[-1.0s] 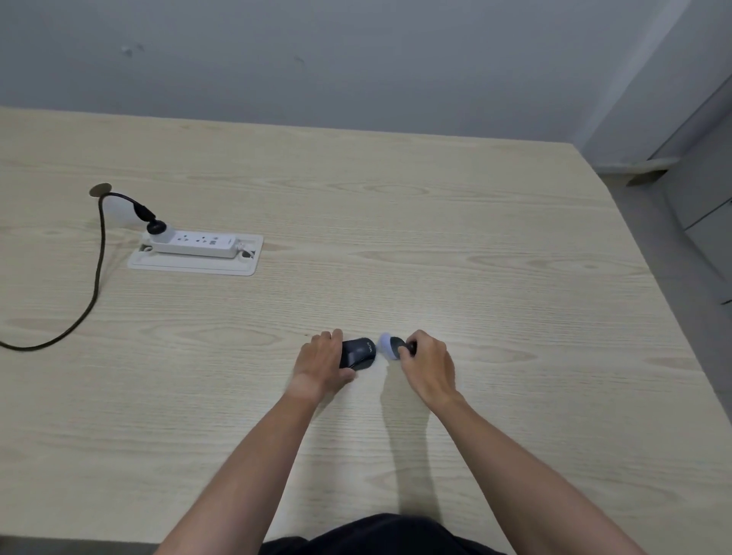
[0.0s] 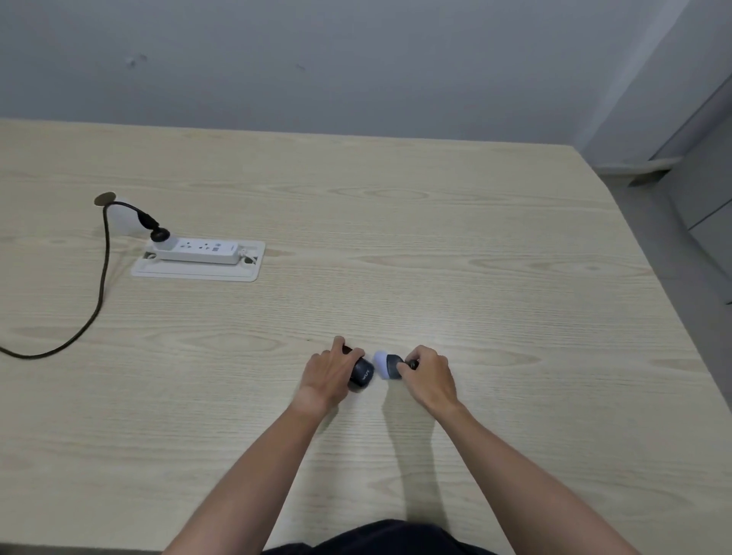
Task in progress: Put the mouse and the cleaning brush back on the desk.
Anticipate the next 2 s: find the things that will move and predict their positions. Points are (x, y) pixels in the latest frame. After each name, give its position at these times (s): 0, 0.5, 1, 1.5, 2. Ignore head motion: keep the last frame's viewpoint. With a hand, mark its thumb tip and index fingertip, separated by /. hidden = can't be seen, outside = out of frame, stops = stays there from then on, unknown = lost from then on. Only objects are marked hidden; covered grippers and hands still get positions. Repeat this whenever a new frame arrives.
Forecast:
small black cleaning brush with pale purple bristles: (392, 366) (396, 357) (406, 371) stops
left hand: (337, 375)/(356, 350) (364, 380)/(364, 360) (366, 392)/(361, 356) (374, 389)/(362, 357) (374, 400)/(355, 357)
right hand: (403, 365)/(405, 367) (404, 365)/(409, 377) (413, 387)/(420, 400) (410, 388)/(417, 397) (416, 386)/(415, 392)

